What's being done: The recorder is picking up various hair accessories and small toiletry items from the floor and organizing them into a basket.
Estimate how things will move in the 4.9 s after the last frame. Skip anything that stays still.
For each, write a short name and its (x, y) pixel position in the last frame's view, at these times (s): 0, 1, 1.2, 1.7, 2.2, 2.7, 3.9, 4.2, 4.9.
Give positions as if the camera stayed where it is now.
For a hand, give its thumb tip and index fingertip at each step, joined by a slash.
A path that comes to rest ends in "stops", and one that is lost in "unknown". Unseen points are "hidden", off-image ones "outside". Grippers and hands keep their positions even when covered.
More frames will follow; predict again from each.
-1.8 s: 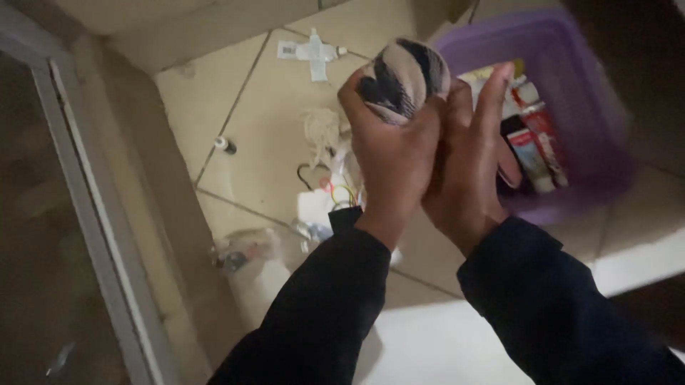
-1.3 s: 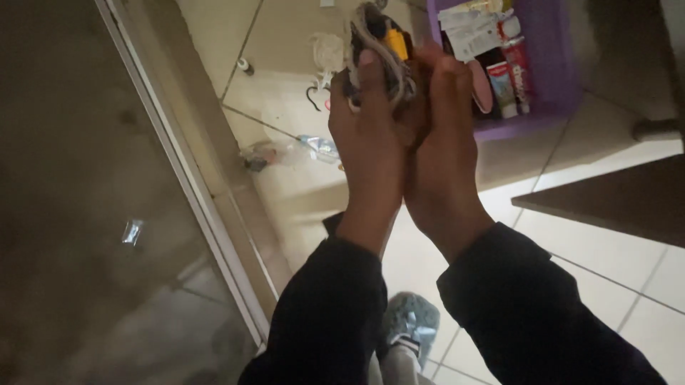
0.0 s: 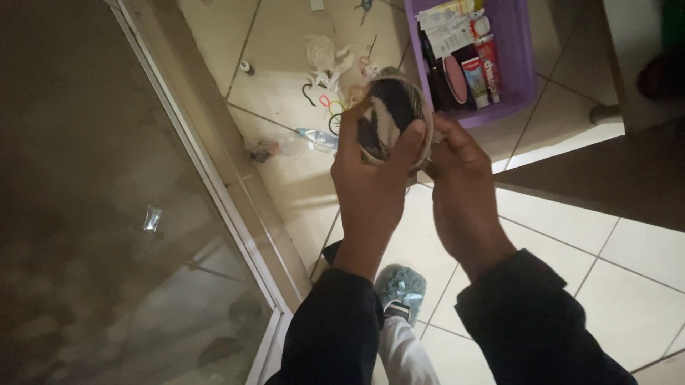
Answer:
navy and beige patterned cloth: (392, 115) (353, 139) (395, 138) (406, 60) outside outside outside outside outside
brown makeup bottle with gold cap: (405, 98) (438, 110) (438, 124) (456, 127) (424, 97) (409, 66) outside outside outside
cream crumpled cloth: (324, 59) (324, 59) (324, 59) (324, 59) (324, 59) (324, 59) (324, 59) (324, 59) (334, 23)
left hand: (415, 125)/(380, 98) (328, 141)/(333, 136) (393, 134)/(385, 120) (417, 108)/(389, 87) (387, 23)/(343, 1) (341, 43)/(348, 36) outside outside outside
right hand: (423, 140)/(409, 119) (445, 110)/(443, 100) (428, 144)/(437, 129) (449, 148)/(477, 123) (413, 106)/(423, 91) (436, 82)/(409, 100) outside outside outside

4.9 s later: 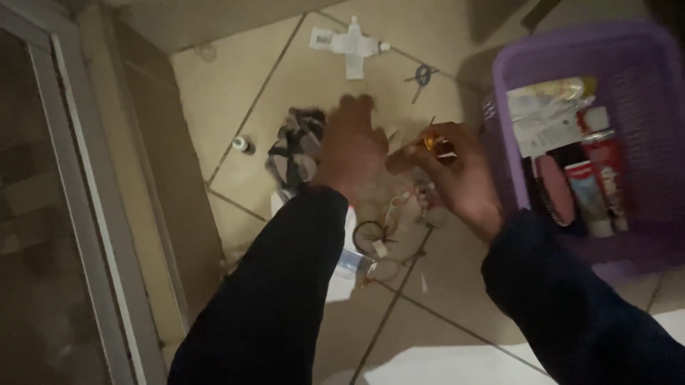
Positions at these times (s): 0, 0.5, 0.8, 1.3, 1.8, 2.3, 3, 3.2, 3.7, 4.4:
brown makeup bottle with gold cap: (415, 153) (411, 152) (416, 144) (426, 131) (381, 152) (404, 135) (400, 132) stops
cream crumpled cloth: (362, 201) (361, 169) (427, 180) (316, 127) (316, 134) (313, 138) (409, 113) (362, 117) (390, 87) (350, 89)
curved black elastic strand: hidden hidden hidden hidden (348, 142) (345, 191) stops
left hand: (379, 131)/(370, 101) (345, 173)/(357, 154) (408, 172)/(404, 138) (316, 134)/(315, 110) (306, 117)/(312, 100) (291, 114)/(307, 94) (408, 138)/(393, 92) (353, 110)/(328, 85) (428, 142)/(424, 103) (342, 99)/(349, 69)
right hand: (411, 152)/(422, 137) (413, 144)/(411, 138) (435, 129)/(421, 123) (446, 101)/(423, 103) (368, 174)/(365, 144) (394, 160)/(387, 131) (429, 98)/(389, 94) (412, 113)/(387, 104) (418, 110)/(385, 107) (413, 99)/(383, 92)

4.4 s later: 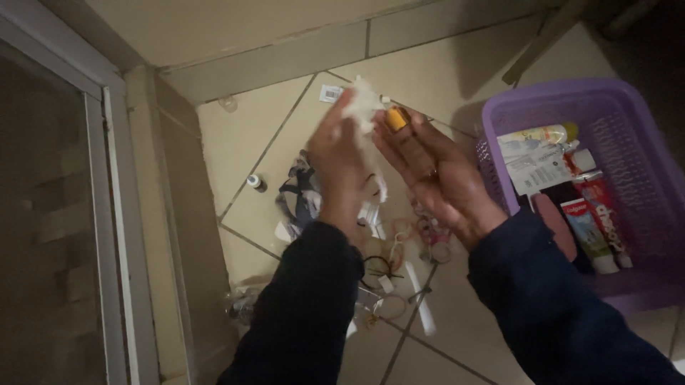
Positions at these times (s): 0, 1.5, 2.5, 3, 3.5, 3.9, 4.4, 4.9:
brown makeup bottle with gold cap: (408, 141) (424, 127) (446, 142) (523, 129) (633, 170) (575, 155) (555, 143) (552, 138)
cream crumpled cloth: (362, 107) (378, 156) (370, 160) (359, 183) stops
white printed sachet: (536, 170) (536, 170) (536, 170) (582, 164) (638, 156) (612, 139) outside outside
left hand: (354, 118)/(360, 91) (384, 139)/(388, 132) (378, 185)/(387, 165) (489, 184)/(498, 150) (551, 169)/(565, 152) (529, 182)/(537, 157) (553, 194)/(538, 143) (553, 195)/(544, 145)
right hand: (420, 115)/(391, 111) (398, 132)/(396, 115) (465, 119)/(445, 132) (548, 115)/(522, 125) (611, 164)/(591, 168) (563, 148)/(558, 152) (555, 137)/(547, 146) (555, 135)/(566, 129)

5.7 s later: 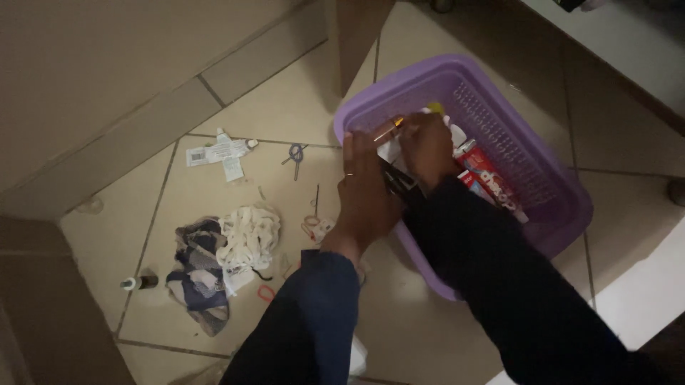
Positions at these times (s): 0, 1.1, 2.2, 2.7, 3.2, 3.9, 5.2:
left hand: (399, 190)/(367, 134) (394, 193)/(369, 137) (391, 195)/(372, 138) (396, 191)/(370, 138) (391, 194)/(372, 138) (398, 193)/(373, 139) (540, 123)/(556, 64)
right hand: (405, 129)/(407, 122) (399, 169)/(403, 170) (386, 173)/(403, 174) (384, 177)/(395, 178) (385, 166)/(399, 165) (373, 156)/(367, 141) (594, 52)/(654, 16)

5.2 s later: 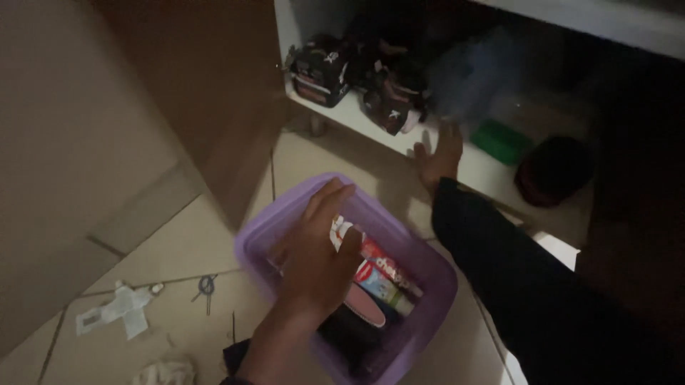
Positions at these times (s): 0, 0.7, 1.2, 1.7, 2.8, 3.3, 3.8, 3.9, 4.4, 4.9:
white plastic bag with green print: (478, 75) (478, 75) (505, 70) (410, 137) (167, 294) (36, 297) outside outside outside outside
left hand: (353, 233)/(350, 190) (369, 220)/(361, 176) (349, 239)/(344, 204) (347, 210)/(333, 191) (127, 348)/(114, 310) outside outside outside (16, 378)/outside (111, 363)/(99, 356)
right hand: (419, 147)/(443, 121) (425, 128)/(452, 116) (475, 101)/(507, 87) (322, 262)/(351, 225) (176, 284)/(185, 273) (30, 235)/(34, 235) outside outside outside (162, 334)/(164, 334)

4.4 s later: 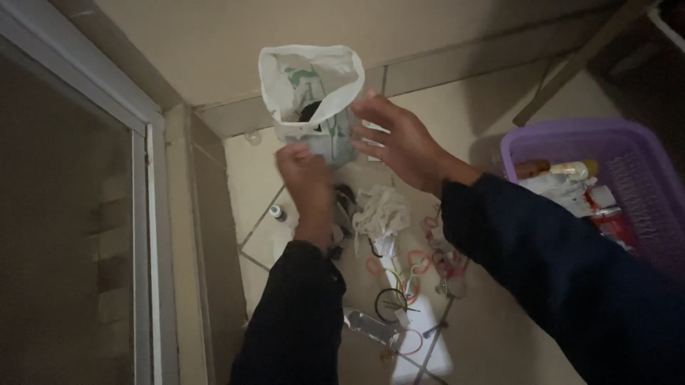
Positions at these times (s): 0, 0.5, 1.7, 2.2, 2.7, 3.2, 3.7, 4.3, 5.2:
orange hair tie: (417, 261) (417, 261) (433, 186) (404, 220) (403, 218) (401, 215) (399, 211) (394, 219) (388, 229)
pale blue and white hair tie: hidden hidden hidden hidden hidden (430, 220) (426, 221) (429, 219) (395, 221)
left hand: (315, 156)/(299, 148) (376, 188)/(369, 177) (377, 194)/(382, 188) (411, 214)/(417, 208) (412, 240)/(411, 224) (418, 205)/(426, 211) (397, 187)/(412, 195) (421, 202)/(430, 176) (392, 204)/(400, 196)
right hand: (375, 96)/(355, 104) (417, 192)/(410, 193) (445, 192)/(446, 188) (450, 213)/(446, 212) (459, 248)/(466, 246) (448, 223)/(443, 214) (450, 217)/(447, 210) (442, 211)/(439, 201) (415, 277)/(418, 269)

